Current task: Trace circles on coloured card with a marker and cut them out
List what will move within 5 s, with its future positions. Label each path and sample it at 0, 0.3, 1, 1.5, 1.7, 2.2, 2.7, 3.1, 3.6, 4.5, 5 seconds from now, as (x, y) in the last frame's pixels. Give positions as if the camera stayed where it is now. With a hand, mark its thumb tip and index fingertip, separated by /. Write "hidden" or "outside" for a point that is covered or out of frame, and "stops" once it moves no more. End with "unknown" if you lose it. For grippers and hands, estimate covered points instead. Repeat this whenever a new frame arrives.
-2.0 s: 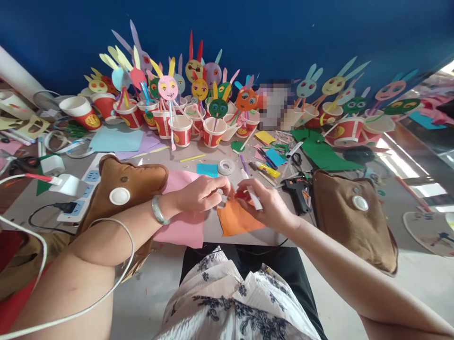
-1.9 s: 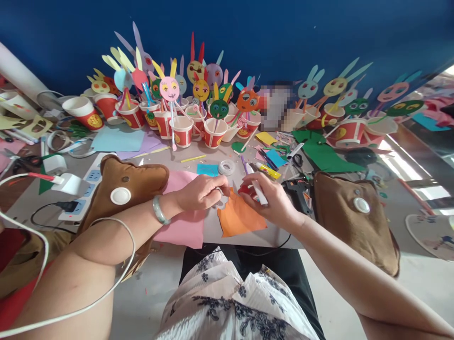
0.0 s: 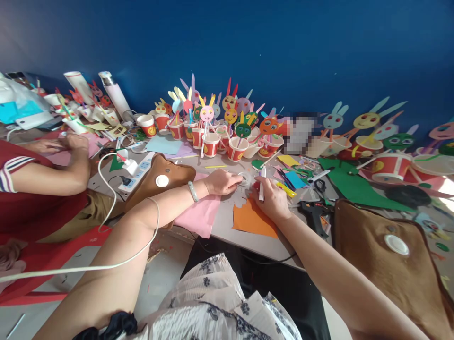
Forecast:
orange card: (253, 218) (253, 218) (253, 218) (254, 215) (253, 213) (251, 209) (250, 209) (248, 209) (248, 209) (248, 205) (250, 193)
white marker: (262, 184) (261, 184) (272, 181) (266, 183) (266, 183) (266, 182) (277, 179) (269, 181) (265, 182) (272, 184) (270, 184)
red bottle cap: (256, 186) (256, 185) (263, 177) (260, 178) (261, 178) (259, 179) (266, 173) (258, 176) stops
left hand: (234, 185)/(237, 183) (234, 185)/(237, 184) (244, 207)/(237, 192) (242, 222)/(240, 199) (240, 220)/(239, 199) (237, 217)/(237, 201) (235, 217)/(243, 194) (235, 216)/(238, 198) (236, 216)/(240, 196) (235, 209)/(238, 197) (234, 195)/(245, 188)
right hand: (254, 187)/(254, 179) (253, 186)/(253, 180) (265, 185)/(265, 174) (262, 186)/(259, 177) (262, 186)/(259, 177) (261, 188)/(258, 177) (265, 179)/(268, 171) (261, 184)/(261, 174) (260, 186)/(258, 176) (261, 187)/(258, 183) (258, 189)/(259, 186)

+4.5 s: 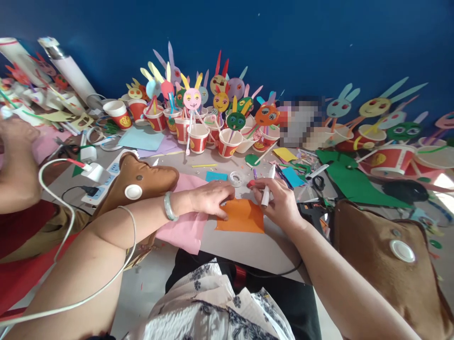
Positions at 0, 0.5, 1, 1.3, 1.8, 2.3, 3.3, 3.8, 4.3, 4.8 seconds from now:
orange card: (241, 215) (243, 203) (239, 177) (240, 170) (235, 154) (244, 185) (240, 221) (240, 223) (239, 225) (236, 220)
white marker: (268, 187) (267, 188) (302, 183) (301, 182) (302, 181) (285, 182) (262, 194) (260, 196) (257, 199) (255, 199)
large pink sheet: (184, 216) (184, 216) (184, 216) (184, 216) (184, 216) (184, 216) (176, 210) (168, 211) (163, 209) (169, 209)
left hand: (226, 216)/(229, 203) (225, 202)/(238, 192) (225, 171)/(223, 173) (226, 170)/(227, 167) (221, 159)/(221, 157) (233, 181)/(235, 180) (172, 181)/(173, 185) (168, 187)/(157, 184) (167, 181)/(152, 183) (173, 178)/(158, 177)
right hand: (255, 190)/(253, 186) (252, 194)/(254, 189) (279, 179)/(283, 177) (280, 177)/(286, 174) (280, 176)/(287, 174) (262, 187)/(270, 179) (258, 209)/(254, 200) (257, 212)/(251, 203) (254, 214)/(247, 206) (250, 211)/(246, 205)

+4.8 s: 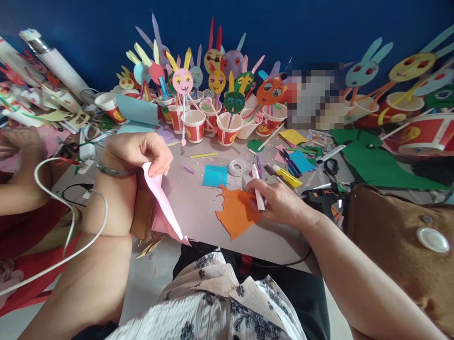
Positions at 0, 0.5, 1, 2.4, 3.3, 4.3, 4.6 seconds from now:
white marker: (258, 188) (256, 187) (259, 185) (270, 179) (254, 192) (328, 159) (310, 156)
large pink sheet: (165, 203) (184, 205) (185, 209) stops
left hand: (160, 171)/(149, 171) (195, 166)/(202, 169) (212, 168)/(215, 174) (213, 168)/(206, 172) (216, 207)/(220, 210) (214, 202)/(217, 203) (215, 202)/(217, 204)
right hand: (253, 201)/(248, 195) (255, 198)/(247, 191) (256, 196)/(250, 193) (263, 185)/(257, 183) (248, 202)/(246, 200) (313, 158)/(322, 152) (295, 166)/(301, 158)

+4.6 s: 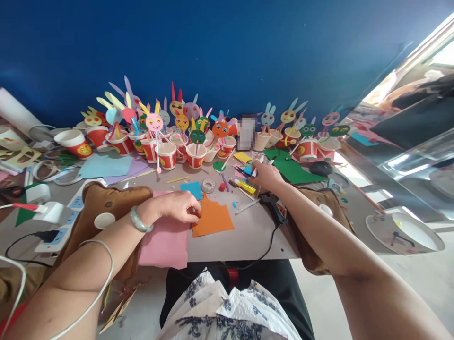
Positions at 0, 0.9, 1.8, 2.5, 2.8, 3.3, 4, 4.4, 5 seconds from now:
orange card: (212, 217) (211, 215) (210, 210) (210, 207) (211, 207) (209, 206) (206, 205) (208, 203) (205, 200)
white marker: (255, 170) (279, 168) (255, 171) (260, 162) (283, 159) (240, 239) (240, 235) (236, 228) (221, 169)
small pink card: hidden hidden (240, 172) (246, 165) (259, 156) (224, 229) (225, 222) (224, 225) (235, 240)
small blue card scrap: (248, 171) (262, 178) hidden (258, 179) stops
left hand: (196, 219)/(197, 221) (192, 218)/(197, 219) (192, 215)/(195, 217) (192, 211)/(194, 213) (199, 219)/(203, 218) (201, 224)/(198, 224) (200, 221)/(201, 220) (200, 219)/(193, 219) (196, 216)/(188, 215)
right hand: (248, 178)/(251, 172) (267, 176)/(272, 171) (248, 176)/(249, 171) (248, 165)/(252, 162) (263, 159)/(270, 159) (237, 237)/(229, 241) (229, 240)/(229, 239) (224, 235)/(222, 224) (210, 183)/(212, 175)

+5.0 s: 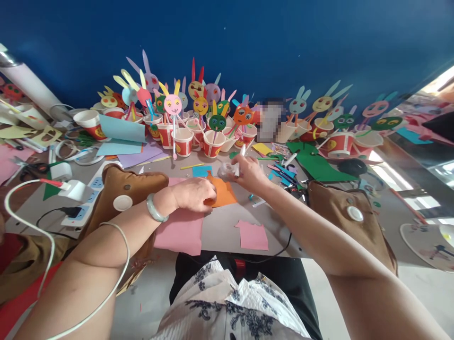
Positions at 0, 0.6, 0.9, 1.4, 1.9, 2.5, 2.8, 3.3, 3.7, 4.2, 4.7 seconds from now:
orange card: (221, 192) (223, 190) (213, 186) stops
white marker: (240, 161) (269, 190) (264, 212) (275, 203) (304, 208) (314, 184) (276, 179) (274, 177) (254, 189) (254, 192) (253, 195)
red bottle cap: (239, 179) (239, 179) (239, 179) (239, 179) (239, 179) (239, 179) (239, 179) (250, 178) (242, 200) (243, 202) (243, 206)
small pink card: (253, 235) (253, 235) (254, 238) (247, 223) (247, 222) (246, 216) (244, 212) (242, 207) stops
black glue gun: (297, 203) (297, 203) (297, 203) (297, 203) (289, 197) (290, 182) (286, 180) stops
left hand: (211, 207)/(203, 205) (222, 219)/(220, 216) (230, 249)/(244, 240) (226, 241)/(235, 228) (225, 241)/(233, 227) (226, 238)/(232, 223) (228, 233)/(229, 219) (227, 229)/(229, 216) (226, 232)/(233, 215) (224, 239)/(234, 216) (224, 228)/(227, 210)
right hand: (227, 175)/(230, 166) (255, 199)/(255, 195) (262, 214)/(254, 215) (275, 207)/(268, 207) (291, 215)/(291, 210) (296, 191)/(300, 188) (265, 187)/(263, 182) (251, 178)/(255, 176) (243, 202)/(245, 195) (245, 204)/(245, 199) (247, 208)/(246, 202)

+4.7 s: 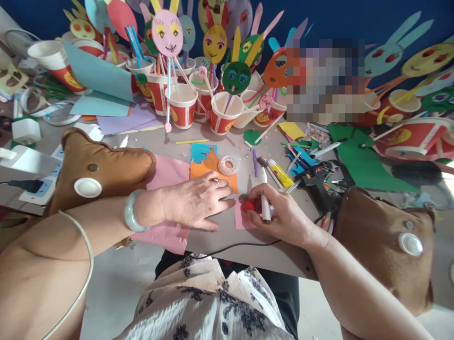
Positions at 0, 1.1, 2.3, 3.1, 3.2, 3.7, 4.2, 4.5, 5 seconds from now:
white marker: (265, 195) (259, 201) (290, 200) (310, 190) (323, 190) (340, 180) (345, 190) (307, 201) (276, 209)
red bottle cap: (248, 207) (244, 216) (261, 212) (283, 202) (294, 197) (326, 172) (311, 194) (273, 217) (259, 226)
small pink card: (245, 216) (245, 216) (247, 196) (254, 195) (260, 193) (287, 167) (273, 181) (251, 203) (239, 208)
left hand: (217, 227)/(226, 206) (226, 201)/(225, 206) (225, 189)/(228, 187) (231, 188)/(232, 183) (230, 187)/(232, 183) (234, 188)/(247, 187) (231, 182)/(235, 188) (221, 183)/(224, 188) (214, 208)/(225, 214)
right hand: (252, 209)/(252, 203) (248, 217)/(244, 209) (263, 215)/(267, 202) (291, 207)/(294, 186) (301, 201)/(303, 181) (335, 167)/(322, 167) (323, 196)/(322, 181) (278, 222)/(285, 205) (262, 227)/(259, 217)

